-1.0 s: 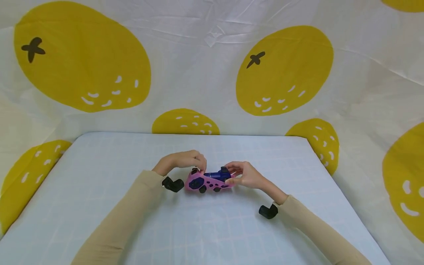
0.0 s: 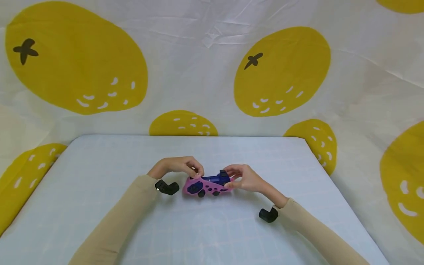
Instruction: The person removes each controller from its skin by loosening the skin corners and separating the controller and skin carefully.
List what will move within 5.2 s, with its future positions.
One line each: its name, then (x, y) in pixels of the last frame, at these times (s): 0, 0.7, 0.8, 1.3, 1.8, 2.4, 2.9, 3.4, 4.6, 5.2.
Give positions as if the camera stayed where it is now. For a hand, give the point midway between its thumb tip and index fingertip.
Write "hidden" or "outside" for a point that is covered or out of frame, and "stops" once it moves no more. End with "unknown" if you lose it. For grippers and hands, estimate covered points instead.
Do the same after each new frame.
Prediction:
left hand: (196, 179) (195, 177) (195, 177) (194, 179) (193, 178) (193, 178) (190, 181) (189, 182) (185, 186) (184, 187)

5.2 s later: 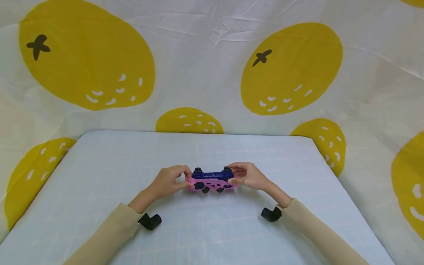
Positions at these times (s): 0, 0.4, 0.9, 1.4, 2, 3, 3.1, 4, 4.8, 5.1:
right hand: (228, 175) (228, 175) (227, 175) (227, 174) (228, 174) (235, 182) stops

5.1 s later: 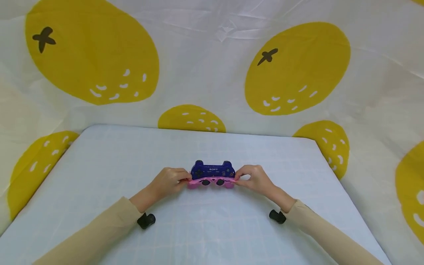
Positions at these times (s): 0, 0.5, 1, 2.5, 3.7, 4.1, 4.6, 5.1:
left hand: (188, 182) (190, 178) (191, 180) (190, 180) (197, 178) (197, 174) (200, 175) (199, 179)
right hand: (234, 183) (234, 179) (232, 180) (233, 179) (228, 177) (229, 174) (227, 174) (227, 177)

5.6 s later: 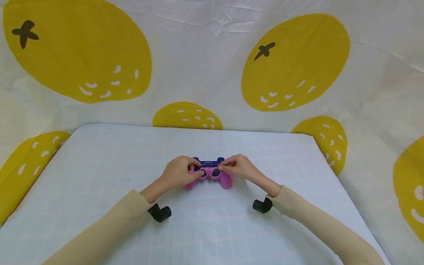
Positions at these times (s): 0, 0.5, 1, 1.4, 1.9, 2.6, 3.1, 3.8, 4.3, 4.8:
right hand: (219, 170) (218, 168) (217, 168) (217, 168) (216, 169) (216, 168) (215, 171) (214, 176) stops

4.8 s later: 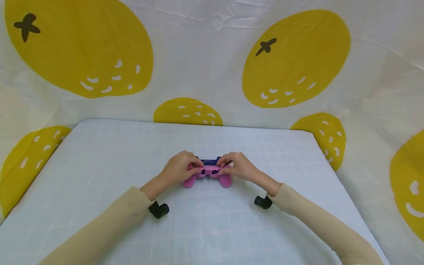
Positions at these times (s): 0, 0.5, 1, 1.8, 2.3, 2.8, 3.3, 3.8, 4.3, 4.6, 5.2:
left hand: (200, 170) (194, 175) (192, 175) (187, 183) stops
right hand: (217, 172) (219, 174) (223, 173) (227, 178) (228, 174) (228, 175) (227, 177) stops

